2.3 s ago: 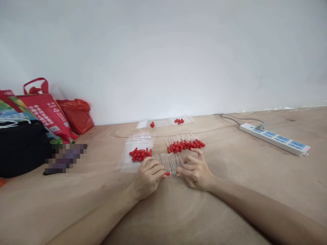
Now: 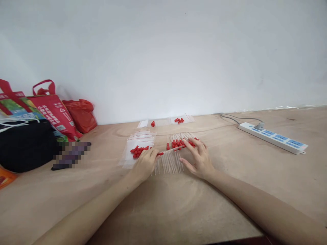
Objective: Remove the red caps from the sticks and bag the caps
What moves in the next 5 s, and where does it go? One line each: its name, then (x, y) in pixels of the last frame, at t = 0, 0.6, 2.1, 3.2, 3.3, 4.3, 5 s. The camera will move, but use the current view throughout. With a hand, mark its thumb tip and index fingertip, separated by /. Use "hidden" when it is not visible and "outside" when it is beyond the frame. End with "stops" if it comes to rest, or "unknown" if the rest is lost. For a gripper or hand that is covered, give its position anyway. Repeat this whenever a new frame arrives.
red rubber cap: (160, 154) (166, 167) (139, 140) hidden hidden hidden hidden
clear glass stick: (172, 150) (173, 167) (183, 160) hidden hidden hidden hidden
red rubber cap: (168, 146) (168, 146) (168, 146) (162, 150) (164, 162) (168, 170) (159, 165)
clear glass stick: (168, 139) (168, 139) (168, 139) (172, 144) (175, 161) (174, 170) (181, 165)
left hand: (159, 154)/(159, 156) (166, 169)/(167, 164) (147, 140)/(144, 142) (160, 153)/(160, 154) (161, 163)/(162, 165) (167, 169)/(168, 171) (156, 165)/(158, 168)
right hand: (182, 159)/(182, 142) (175, 167)/(171, 166) (184, 159)/(182, 159) (184, 157)/(183, 144) (180, 164)/(176, 151) (179, 170)/(174, 170) (186, 165)/(181, 165)

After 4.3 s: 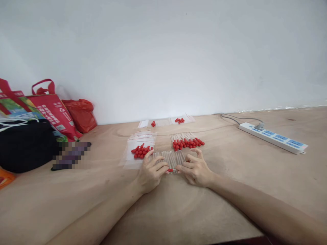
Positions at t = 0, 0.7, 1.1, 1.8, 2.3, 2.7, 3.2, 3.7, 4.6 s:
red rubber cap: (170, 170) (161, 165) (141, 142) hidden hidden hidden hidden hidden hidden
clear glass stick: (176, 170) (182, 165) (188, 154) hidden hidden hidden hidden hidden hidden
red rubber cap: hidden hidden hidden hidden hidden (161, 161) (166, 165) (168, 169) (133, 143)
clear glass stick: hidden hidden hidden hidden hidden (175, 157) (176, 165) (175, 168) (189, 155)
left hand: (168, 169)/(169, 171) (157, 165)/(159, 168) (140, 143)/(143, 140) (172, 142)/(169, 144) (172, 140)/(170, 144) (159, 162)/(158, 163) (164, 167)/(164, 165) (168, 169)/(169, 170) (134, 145)/(132, 141)
right hand: (180, 170)/(176, 170) (187, 165)/(182, 165) (193, 154)/(188, 153) (186, 158)/(184, 158) (188, 154)/(186, 156) (184, 157)/(183, 144) (178, 166)/(174, 162) (181, 168)/(174, 168) (194, 153)/(190, 153)

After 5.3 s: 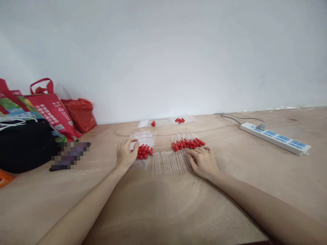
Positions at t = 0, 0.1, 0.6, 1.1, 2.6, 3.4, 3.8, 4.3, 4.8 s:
red rubber cap: hidden hidden hidden (163, 161) (133, 143) (134, 147) stops
clear glass stick: hidden hidden hidden (175, 153) (193, 153) (191, 158) hidden hidden hidden
red rubber cap: hidden hidden hidden (173, 148) (173, 148) (173, 148) (173, 148) (173, 148) (166, 145)
clear glass stick: hidden hidden hidden (169, 142) (169, 142) (169, 142) (169, 142) (168, 142) (165, 136)
left hand: (139, 143)/(138, 142) (150, 145)/(150, 145) (175, 144)/(171, 149) (163, 161)/(161, 162) (134, 146)/(136, 143) (130, 144)/(131, 147) (129, 144)/(130, 146) (166, 144)/(163, 148) (167, 140)/(167, 145)
right hand: (191, 156)/(187, 155) (192, 154)/(188, 154) (195, 151)/(191, 151) (186, 160)/(184, 146) (195, 152)/(189, 151) (193, 155)/(190, 156) (195, 153)/(191, 154) stops

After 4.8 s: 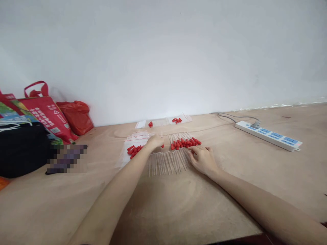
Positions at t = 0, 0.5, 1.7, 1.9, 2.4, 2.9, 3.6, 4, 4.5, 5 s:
red rubber cap: (162, 146) (160, 168) (153, 165) (144, 151) (136, 145) hidden hidden hidden hidden hidden
clear glass stick: (162, 136) (170, 166) (181, 162) (182, 153) (180, 159) hidden hidden hidden hidden hidden
red rubber cap: hidden hidden hidden hidden hidden hidden hidden (161, 144) (160, 169) (162, 170)
clear glass stick: hidden hidden hidden hidden hidden hidden hidden (162, 137) (170, 166) (170, 169)
left hand: (164, 140)/(164, 145) (164, 169)/(161, 169) (155, 167)/(157, 169) (143, 155)/(147, 151) (136, 148)/(133, 146) (129, 145)/(130, 145) (174, 148)/(169, 153) (161, 147)/(159, 151) (159, 170)/(158, 170) (163, 171)/(164, 170)
right hand: (190, 151)/(187, 151) (175, 169)/(170, 158) (183, 163)/(180, 164) (187, 154)/(180, 151) (182, 158)/(180, 158) (174, 168)/(177, 159) (182, 155)/(182, 153) (184, 153)/(182, 147) (173, 171)/(169, 163) (175, 170)/(170, 168)

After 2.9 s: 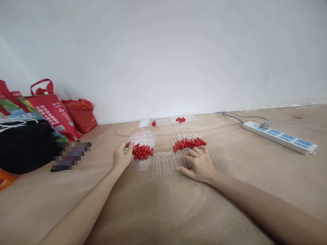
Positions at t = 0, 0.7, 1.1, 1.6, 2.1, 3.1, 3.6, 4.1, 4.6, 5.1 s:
red rubber cap: hidden hidden (165, 143) (164, 169) (167, 170) (126, 145) hidden hidden hidden hidden
clear glass stick: hidden hidden (166, 136) (174, 166) (174, 170) (184, 157) (181, 162) hidden hidden hidden
left hand: (132, 143)/(133, 144) (178, 148)/(173, 152) (164, 147)/(163, 150) (163, 170)/(162, 171) (168, 171)/(168, 170) (126, 148)/(126, 143) (133, 147)/(132, 147) (132, 147)/(132, 143) (145, 145)/(145, 143) (183, 148)/(181, 144)
right hand: (179, 168)/(181, 159) (187, 155)/(187, 154) (189, 153)/(187, 147) (177, 172)/(173, 163) (180, 171)/(174, 169) (186, 157)/(183, 157) (178, 159)/(178, 161) (171, 174)/(175, 164) (196, 143)/(195, 144) (196, 147)/(193, 148)

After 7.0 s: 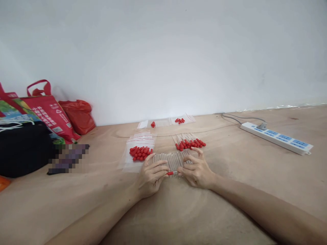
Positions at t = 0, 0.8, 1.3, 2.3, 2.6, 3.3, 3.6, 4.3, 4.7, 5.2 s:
red rubber cap: (170, 174) (155, 158) (137, 144) (147, 145) stops
clear glass stick: (177, 173) (186, 159) (183, 161) hidden hidden hidden hidden hidden hidden hidden
red rubber cap: hidden hidden hidden hidden hidden (163, 159) (165, 165) (168, 168) (168, 171) (143, 151)
clear glass stick: hidden hidden hidden hidden hidden (176, 153) (174, 163) (174, 168) (176, 171) (189, 154)
left hand: (167, 173)/(170, 177) (153, 161)/(158, 155) (138, 147)/(135, 144) (147, 146)/(147, 147) (181, 148)/(177, 149) (161, 162)/(160, 160) (162, 167)/(162, 165) (168, 168)/(171, 167) (169, 171)/(168, 173) (142, 154)/(144, 149)
right hand: (180, 172)/(178, 172) (189, 157)/(182, 152) (184, 158)/(182, 160) (189, 151)/(188, 155) (196, 144)/(195, 150) (185, 159)/(183, 146) (178, 169)/(173, 160) (176, 171)/(173, 167) (179, 171)/(177, 171) (193, 152)/(187, 149)

